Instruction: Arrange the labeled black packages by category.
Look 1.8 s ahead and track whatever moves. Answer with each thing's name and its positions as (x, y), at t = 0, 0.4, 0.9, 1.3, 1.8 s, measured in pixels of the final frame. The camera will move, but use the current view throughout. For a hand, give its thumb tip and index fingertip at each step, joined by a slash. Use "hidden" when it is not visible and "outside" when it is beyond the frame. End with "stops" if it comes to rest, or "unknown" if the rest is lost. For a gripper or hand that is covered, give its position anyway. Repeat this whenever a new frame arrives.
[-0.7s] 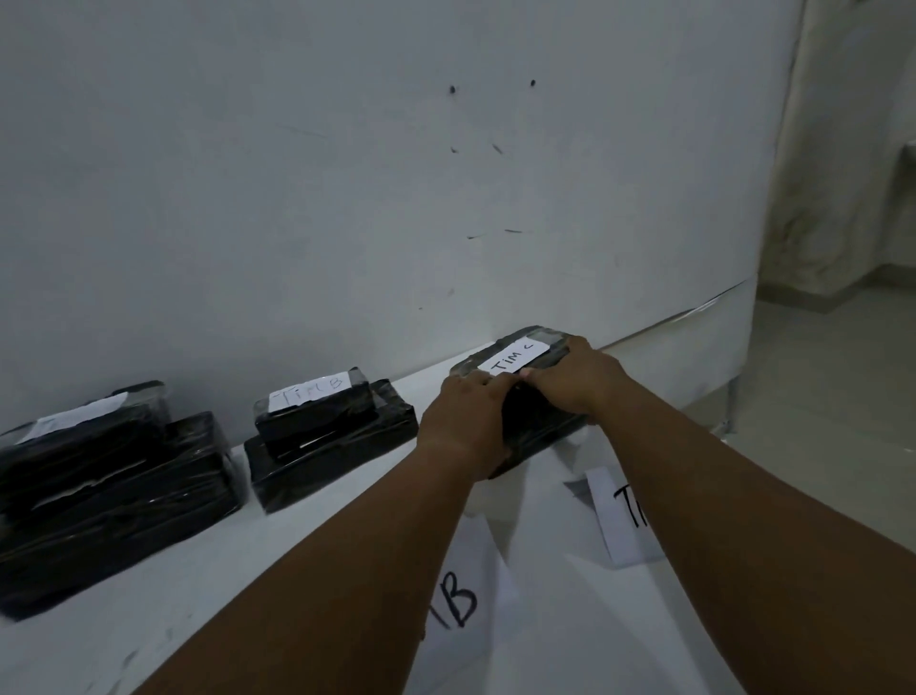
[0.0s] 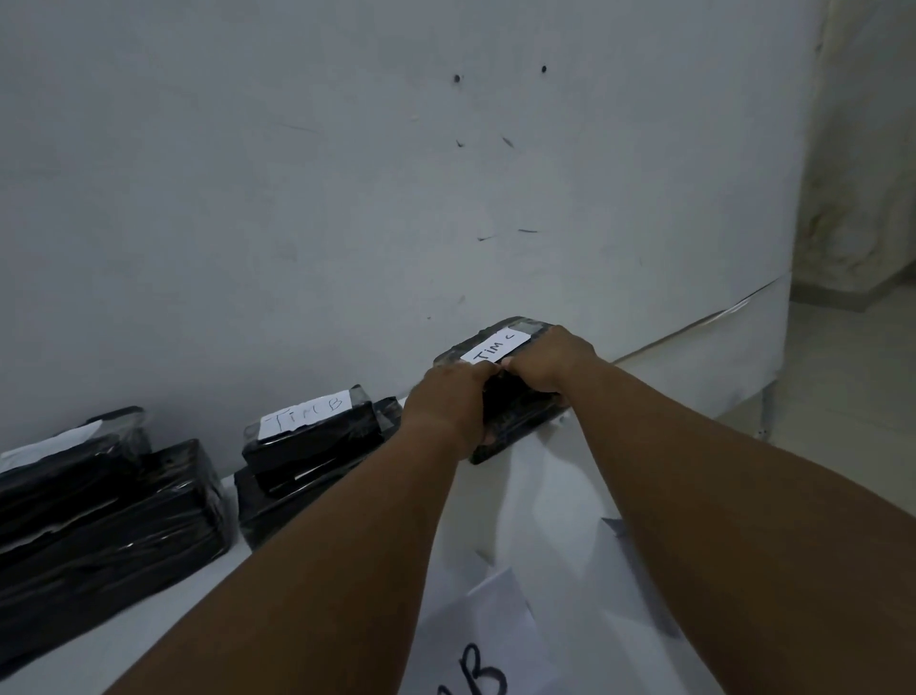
white folded paper sign reading Tim C: (640, 573) (640, 573) (640, 573) (813, 595) (761, 564)
left hand: (483, 434)/(498, 363) (477, 420)/(496, 357) (596, 398)/(573, 350) (709, 568)/(620, 479) (667, 572)/(615, 501)
right hand: (499, 365)/(516, 354) (498, 354)/(506, 343) (619, 320)/(634, 311) (778, 474)/(803, 449) (732, 471)/(761, 436)

